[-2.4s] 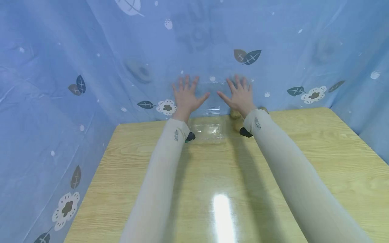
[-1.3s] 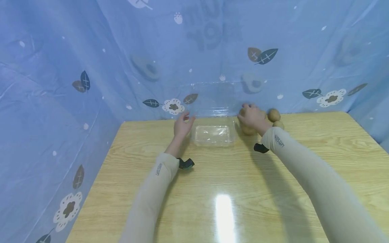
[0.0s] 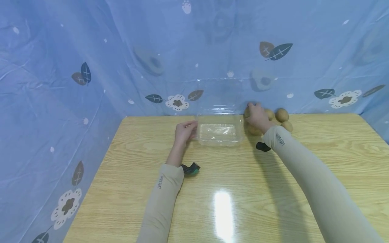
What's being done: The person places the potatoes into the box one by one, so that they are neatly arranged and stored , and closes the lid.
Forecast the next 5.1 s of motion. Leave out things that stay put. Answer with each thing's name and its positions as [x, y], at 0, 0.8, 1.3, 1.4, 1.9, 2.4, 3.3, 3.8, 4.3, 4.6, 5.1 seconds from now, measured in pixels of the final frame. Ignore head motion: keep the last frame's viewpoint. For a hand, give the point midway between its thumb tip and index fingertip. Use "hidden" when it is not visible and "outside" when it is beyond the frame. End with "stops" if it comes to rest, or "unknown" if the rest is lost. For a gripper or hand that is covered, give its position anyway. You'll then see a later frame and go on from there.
brown potato: [249, 113] [244, 107] [216, 121] [213, 123] [206, 125] stops
brown potato: [254, 128] [254, 128] [254, 128] [254, 128] [254, 128] [254, 128] [254, 128] [255, 127] [253, 127] [257, 115] [239, 119]
right hand: [249, 112] [243, 106] [214, 121] [212, 123] [205, 125] [206, 123] [256, 115] [256, 125] [253, 126] [255, 115] [237, 118]

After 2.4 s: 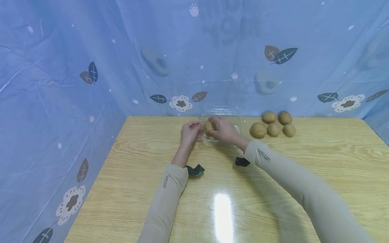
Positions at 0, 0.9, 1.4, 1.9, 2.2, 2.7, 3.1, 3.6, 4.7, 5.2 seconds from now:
brown potato: [258, 130] [258, 130] [258, 129] [256, 129] [260, 117] [243, 120] [226, 125] stops
right hand: [209, 124] [260, 116] [259, 127] [256, 128] [258, 117] [241, 120] [223, 127] [220, 127] [239, 113] [271, 113]

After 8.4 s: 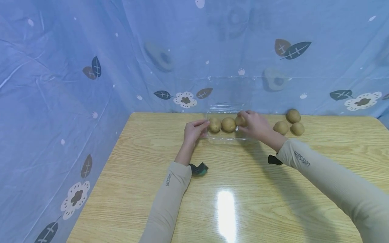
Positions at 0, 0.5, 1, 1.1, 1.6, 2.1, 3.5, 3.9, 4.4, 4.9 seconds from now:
brown potato: [293, 116] [293, 116] [293, 116] [293, 116] [293, 116] [293, 116] [291, 114] [290, 112] [288, 106] [254, 110]
right hand: [241, 122] [241, 122] [242, 123] [242, 123] [244, 119] [262, 113] [294, 113] [292, 113] [288, 105] [254, 110]

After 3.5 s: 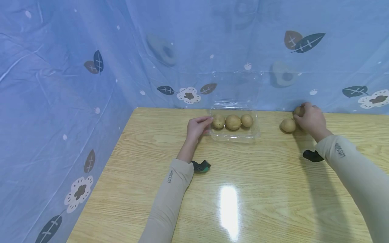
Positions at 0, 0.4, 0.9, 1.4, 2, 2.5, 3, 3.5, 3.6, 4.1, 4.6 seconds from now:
brown potato: [300, 111] [299, 110] [297, 103] [261, 107] [225, 124] [221, 127] [220, 127] [219, 126] stops
right hand: [302, 110] [301, 111] [297, 102] [261, 107] [225, 125] [221, 125] [220, 125] [219, 123] [220, 122] [218, 123] [219, 125]

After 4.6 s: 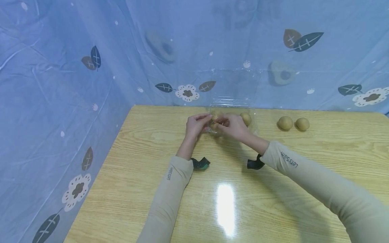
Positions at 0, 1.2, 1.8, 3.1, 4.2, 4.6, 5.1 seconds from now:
brown potato: [285, 123] [285, 123] [283, 124] [240, 122] [228, 128] stops
right hand: [218, 123] [292, 118] [286, 122] [241, 121] [234, 123] [250, 116] [276, 117]

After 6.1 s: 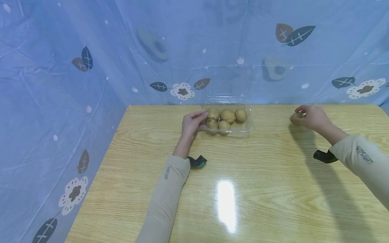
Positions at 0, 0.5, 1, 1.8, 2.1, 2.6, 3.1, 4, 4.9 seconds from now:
small brown potato: [297, 118] [291, 114] [252, 114] [237, 125] stops
left hand: [208, 112] [208, 113] [208, 113] [207, 112] [208, 112] [204, 94] [204, 83] [206, 119] [205, 131]
right hand: [298, 114] [289, 110] [252, 114] [239, 124] [237, 125] [257, 83] [262, 79] [256, 123] [255, 132]

